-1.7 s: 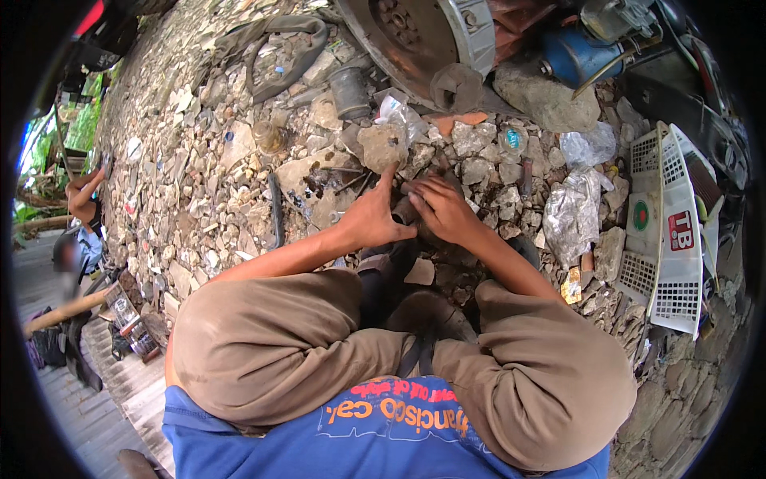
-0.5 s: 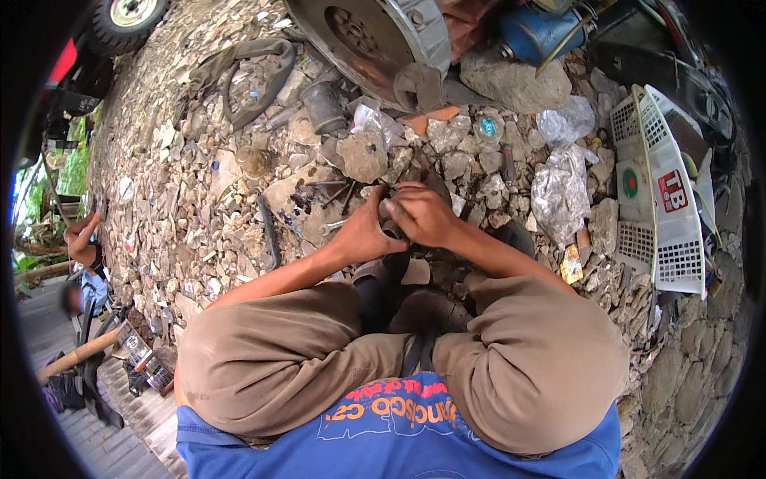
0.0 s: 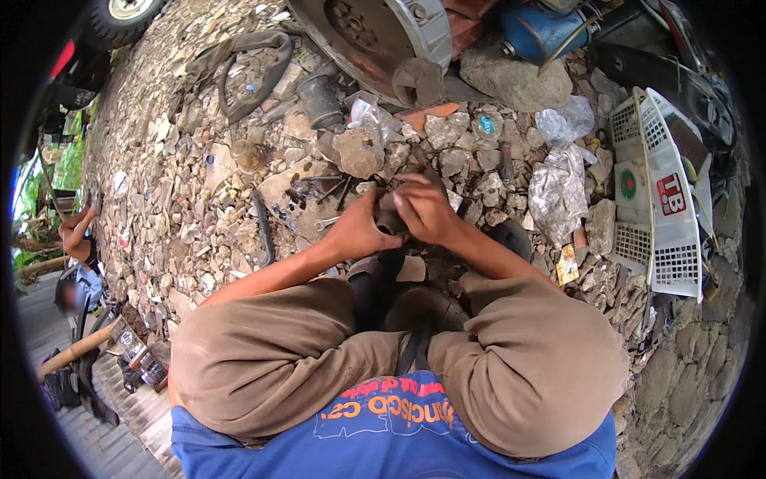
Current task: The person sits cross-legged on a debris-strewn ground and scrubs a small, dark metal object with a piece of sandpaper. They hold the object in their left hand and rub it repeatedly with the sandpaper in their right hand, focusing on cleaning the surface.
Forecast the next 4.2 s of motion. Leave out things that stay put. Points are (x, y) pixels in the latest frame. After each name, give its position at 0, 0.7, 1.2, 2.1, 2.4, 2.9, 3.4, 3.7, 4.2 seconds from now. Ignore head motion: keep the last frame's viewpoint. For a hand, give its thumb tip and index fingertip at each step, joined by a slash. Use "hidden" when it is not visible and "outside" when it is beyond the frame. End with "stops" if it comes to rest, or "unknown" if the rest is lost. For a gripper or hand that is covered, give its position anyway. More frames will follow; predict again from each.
folded gray-brown sandpaper: (389, 200) (403, 185) (407, 189) (428, 176) (447, 169) stops
left hand: (401, 237)/(382, 189) (406, 242)/(384, 189) (408, 246)/(378, 240) (411, 243)/(391, 208) (413, 248)/(418, 206) (388, 205)/(393, 192) (392, 198)/(400, 200) (385, 180)/(393, 189) (382, 174)/(393, 185)
right hand: (398, 193)/(395, 193) (401, 193)/(401, 192) (413, 190)/(403, 193) (436, 177)/(432, 178) (457, 167)/(452, 177) (452, 169)/(451, 166) (448, 172)/(448, 165) stops

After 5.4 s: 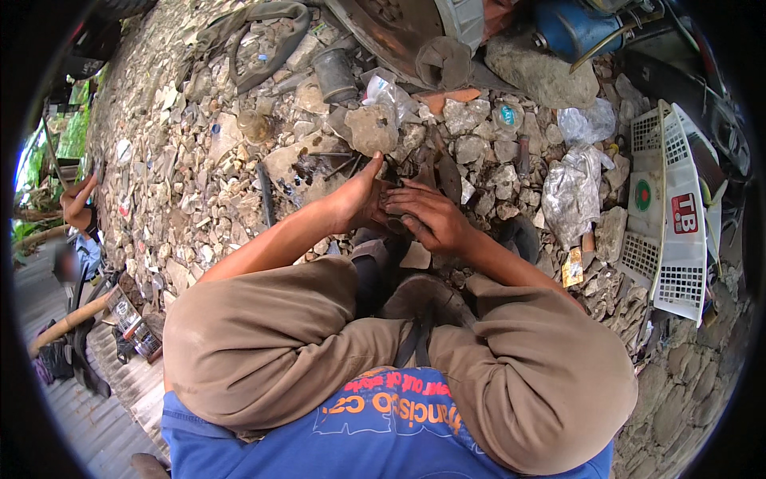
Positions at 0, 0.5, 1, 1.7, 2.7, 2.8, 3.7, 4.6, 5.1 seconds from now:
reddish-brown sandpaper piece: hidden hidden (379, 190) (379, 186) (378, 182) (377, 182) hidden (380, 171) (403, 161)
left hand: (378, 152)/(405, 193) (370, 150)/(398, 191) (379, 163)/(407, 188) (381, 160)/(396, 183) (375, 160)/(395, 182) (375, 160)/(393, 183) (393, 175)/(403, 186) (374, 155)/(392, 171) (392, 156)/(416, 166)
right hand: (408, 207)/(398, 192) (412, 204)/(398, 186) (414, 212)/(400, 188) (415, 197)/(407, 172) (414, 219)/(405, 188) (417, 213)/(409, 182) (481, 164)/(478, 157) (471, 168)/(469, 160) (477, 168)/(473, 160)

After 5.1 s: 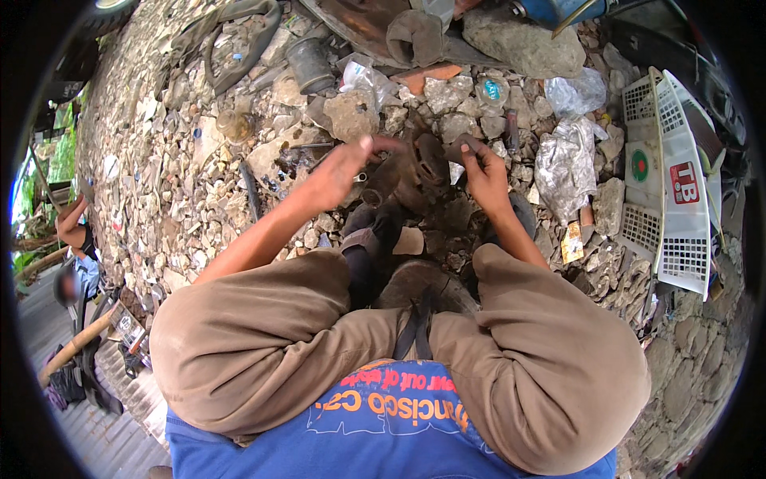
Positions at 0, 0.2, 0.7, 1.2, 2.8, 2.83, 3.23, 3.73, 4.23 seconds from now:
reddish-brown sandpaper piece: (383, 145) (367, 156) (364, 151) (383, 173) hidden hidden hidden hidden hidden
left hand: (370, 140)/(398, 149) (363, 162)/(373, 150) (359, 144)/(371, 149) (367, 165)/(381, 164) (392, 222)/(384, 148) (394, 217)/(383, 147) (387, 209)/(382, 153) stops
right hand: (463, 146)/(459, 139) (461, 145)/(457, 137) (463, 148)/(459, 140) (456, 150)/(460, 141) (412, 176)/(401, 153) (412, 177)/(399, 153) (421, 193)/(405, 165) (420, 188)/(403, 158) (420, 196)/(401, 169)

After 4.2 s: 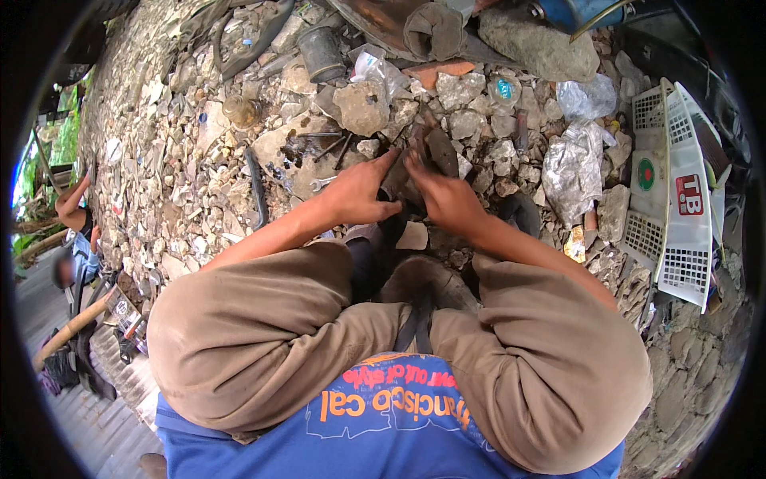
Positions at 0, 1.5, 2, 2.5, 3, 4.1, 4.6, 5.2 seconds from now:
right hand: (428, 192)/(411, 163) (416, 192)/(398, 159) (420, 191)/(403, 160) (418, 185)/(400, 155) (418, 182)/(401, 156) (416, 169)/(400, 145) (421, 169)/(401, 147) (421, 160)/(399, 143)

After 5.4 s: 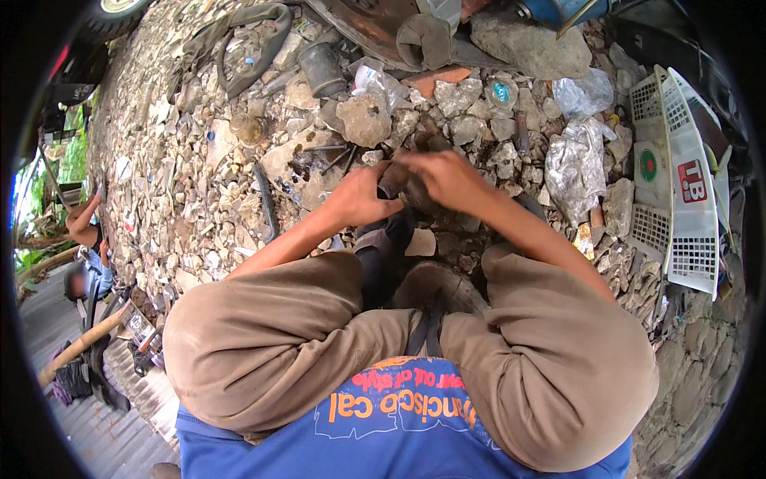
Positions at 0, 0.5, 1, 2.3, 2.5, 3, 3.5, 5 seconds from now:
right hand: (420, 171)/(401, 158) (416, 171)/(396, 160) (416, 173)/(395, 160) (419, 178)/(401, 162) (418, 185)/(399, 167) (422, 192)/(403, 168) (423, 190)/(403, 167) (420, 179)/(401, 159)

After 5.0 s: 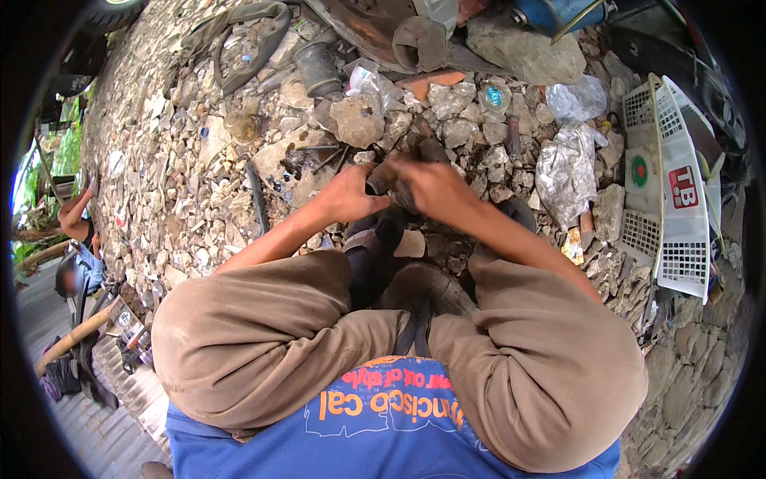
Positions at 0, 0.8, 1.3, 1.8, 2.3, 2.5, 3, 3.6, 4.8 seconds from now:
folded gray-brown sandpaper: hidden (390, 172) (416, 147) (453, 135) (452, 138) (451, 137) (445, 139) (450, 144) (445, 150)
reddish-brown sandpaper piece: hidden hidden hidden hidden (400, 160) (397, 156) (387, 145) (391, 146) (384, 151)
left hand: (384, 200)/(378, 175) (384, 200)/(378, 178) (380, 201)/(376, 174) (372, 203)/(392, 174) (388, 144)/(403, 161) (374, 138)/(375, 146) (376, 140)/(389, 148) (386, 147)/(390, 143) (379, 146)/(387, 154)
right hand: (410, 180)/(391, 160) (408, 194)/(392, 172) (422, 150)/(412, 136) (457, 139)/(458, 122) (455, 142)/(454, 126) (456, 142)/(453, 130) (451, 143)/(447, 136) (450, 140)/(447, 138) (451, 155)/(444, 139)

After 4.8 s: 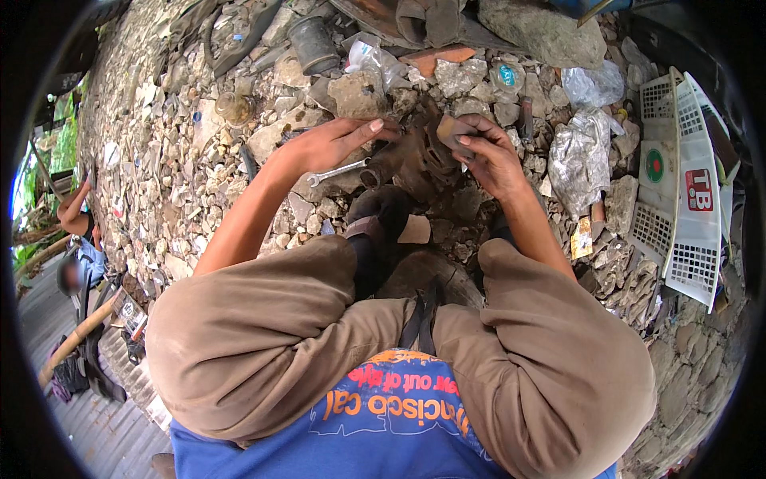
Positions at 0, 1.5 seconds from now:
reddish-brown sandpaper piece: (388, 133) (385, 150)
left hand: (382, 128)/(391, 135) (367, 139)/(388, 156)

